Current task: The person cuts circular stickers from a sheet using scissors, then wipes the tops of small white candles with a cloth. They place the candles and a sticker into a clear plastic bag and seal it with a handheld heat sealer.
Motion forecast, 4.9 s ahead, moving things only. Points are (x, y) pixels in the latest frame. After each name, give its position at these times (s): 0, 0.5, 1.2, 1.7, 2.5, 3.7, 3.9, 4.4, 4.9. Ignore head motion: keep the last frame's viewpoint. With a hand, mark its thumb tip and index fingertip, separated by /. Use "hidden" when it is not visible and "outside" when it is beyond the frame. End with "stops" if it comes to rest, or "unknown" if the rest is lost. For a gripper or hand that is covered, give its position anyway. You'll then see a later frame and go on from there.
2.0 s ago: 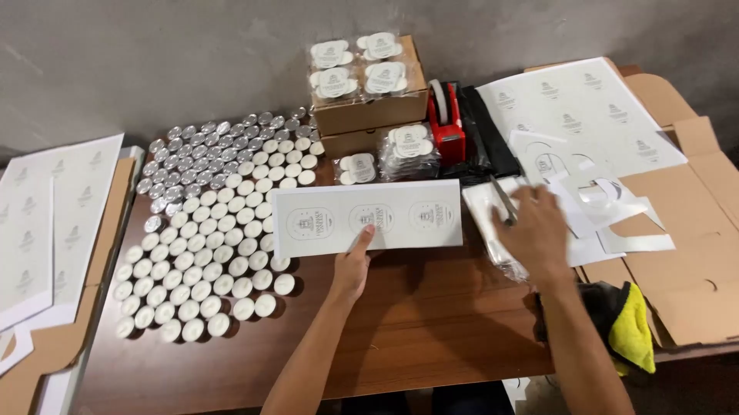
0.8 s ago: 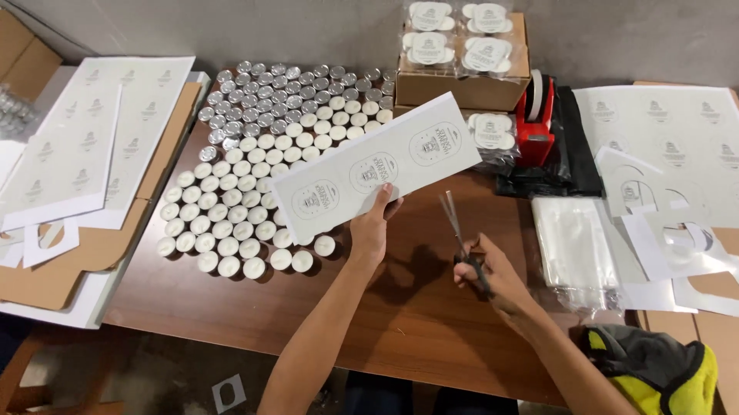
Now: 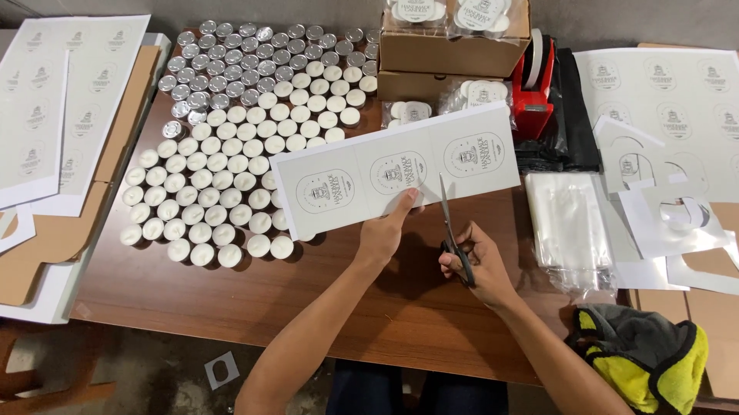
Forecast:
black-handled scissors: (451, 236) (452, 232) (464, 226) (470, 221) (475, 218) (484, 218) (487, 222) (493, 220) (502, 213)
strip of printed stickers: (395, 171) (394, 169) (412, 183) (418, 188) (413, 198) (387, 193) (382, 187) (389, 192) (397, 204)
left hand: (412, 198)/(416, 197) (414, 196)/(415, 194) (438, 217)/(427, 220) (437, 226)/(431, 215) (439, 237)/(431, 214) (432, 231)/(426, 214) (421, 219)/(415, 203) (428, 229)/(418, 216) (433, 251)/(420, 232)
right hand: (439, 255)/(454, 245) (438, 253)/(455, 248) (446, 242)/(463, 240) (451, 236)/(468, 235) (450, 232)/(469, 233) (465, 231)/(470, 237) (470, 242)/(475, 240) (472, 240)/(477, 240) (476, 228)/(485, 233)

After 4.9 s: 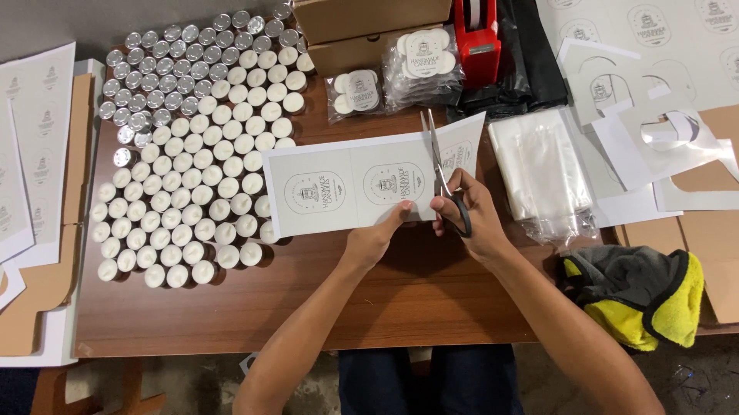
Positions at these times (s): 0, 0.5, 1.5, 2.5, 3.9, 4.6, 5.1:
black-handled scissors: (442, 179) (458, 171) (460, 190) (433, 223) (422, 209) (446, 188) (456, 194)
strip of printed stickers: (358, 184) (340, 178) (334, 160) (354, 161) (617, 114) stops
left hand: (402, 226)/(388, 208) (404, 202)/(382, 209) (377, 190)/(372, 190) (393, 193)/(389, 210) (367, 177)/(374, 185) stops
right hand: (430, 197)/(445, 199) (437, 185)/(461, 182) (461, 221)/(463, 175) (436, 180)/(450, 154) (417, 247)/(451, 181) (444, 196)/(454, 183) (423, 224)/(474, 170)

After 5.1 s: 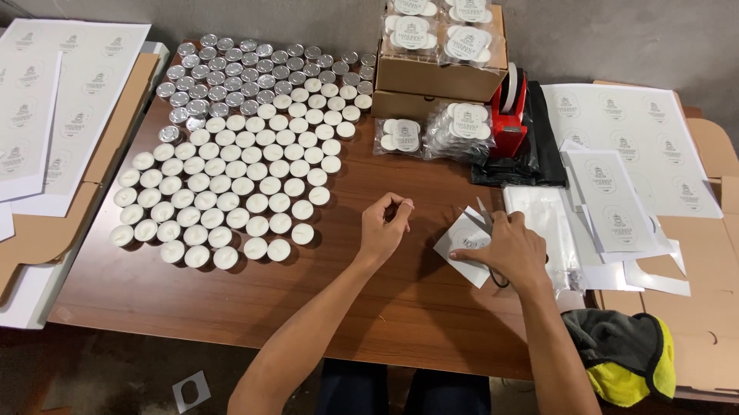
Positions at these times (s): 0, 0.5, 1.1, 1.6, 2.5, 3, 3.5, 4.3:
black-handled scissors: (490, 233) (503, 227) (478, 212) (489, 199) (509, 193) (508, 201) (515, 200) (503, 194)
single square sticker piece: (466, 246) (464, 224) (434, 204) (414, 189) (407, 181) stops
left hand: (408, 204)/(414, 211) (405, 203)/(410, 206) (422, 207)/(421, 198) (407, 194)/(397, 179) (405, 192)/(396, 187) (408, 190)/(395, 186) (404, 191)/(394, 187) (399, 191)/(390, 184)
right hand: (450, 255)/(495, 220) (489, 216)/(494, 217) (455, 195)/(454, 196) (493, 194)/(484, 182) (519, 192)/(519, 168) (513, 194)/(507, 182) (522, 189)/(520, 181) (490, 202)/(498, 180)

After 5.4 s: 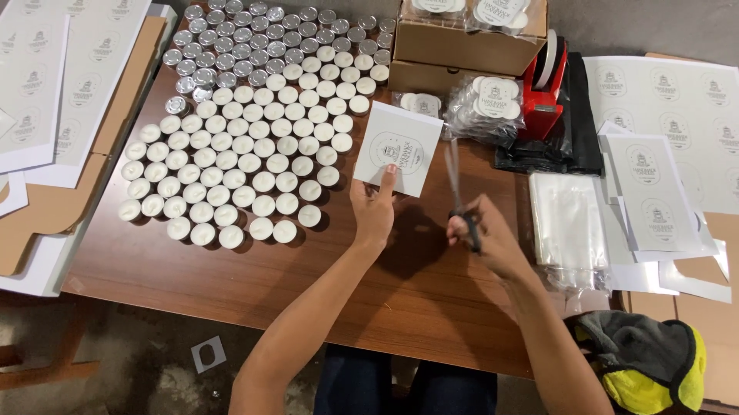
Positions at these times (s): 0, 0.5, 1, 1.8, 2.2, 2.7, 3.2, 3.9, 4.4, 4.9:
black-handled scissors: (460, 205) (448, 208) (447, 205) (454, 204) (449, 206) stops
single square sticker piece: (397, 149) (412, 155) (412, 155) (421, 159) (417, 160) stops
left hand: (395, 164)/(387, 159) (410, 170)/(401, 165) (409, 172)/(398, 165) (419, 175)/(405, 172) (416, 177)/(406, 165) (428, 181)/(414, 157) (429, 183)/(419, 159) stops
right hand: (452, 218)/(459, 214) (435, 222)/(448, 221) (433, 225)/(452, 222) (439, 221)/(456, 219) (434, 225)/(453, 221) (432, 229)/(449, 222) stops

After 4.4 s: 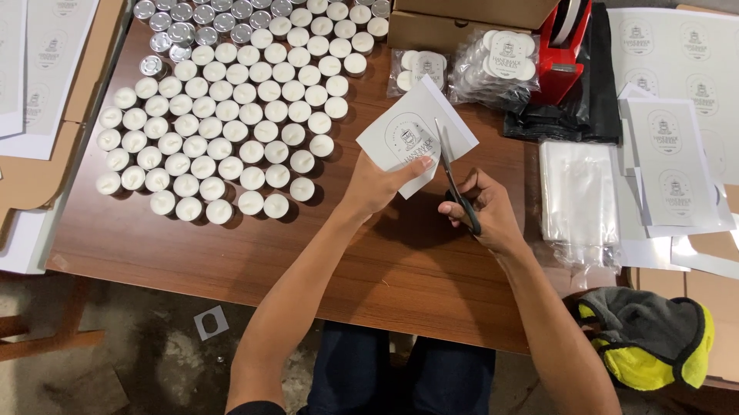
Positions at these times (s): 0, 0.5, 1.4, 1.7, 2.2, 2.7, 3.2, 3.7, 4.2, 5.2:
left hand: (434, 159)/(423, 138) (433, 155)/(422, 134) (429, 160)/(407, 139) (424, 140)/(413, 131) (434, 148)/(422, 143) (421, 144)/(416, 150) (426, 150)/(419, 153) (428, 151)/(420, 151) (431, 155)/(423, 157) (439, 164)/(434, 165)

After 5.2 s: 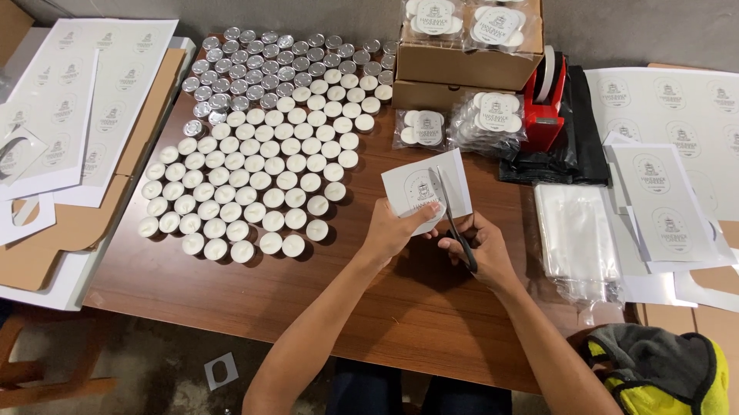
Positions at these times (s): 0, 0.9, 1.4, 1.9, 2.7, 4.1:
black-handled scissors: (451, 225) (454, 224) (455, 219) (480, 225) (464, 221) (460, 226)
single square sticker piece: (425, 190) (427, 194) (428, 196) (407, 186) (431, 202) (426, 210)
left hand: (440, 206)/(436, 207) (440, 211)/(436, 210) (440, 214)/(436, 211) (421, 200)/(416, 194) (446, 222)/(442, 210) (431, 206)/(428, 206)
right hand: (439, 243)/(456, 237) (441, 242)/(460, 237) (442, 238)/(461, 234) (476, 247)/(487, 237) (456, 246)/(469, 234) (455, 254)/(469, 238)

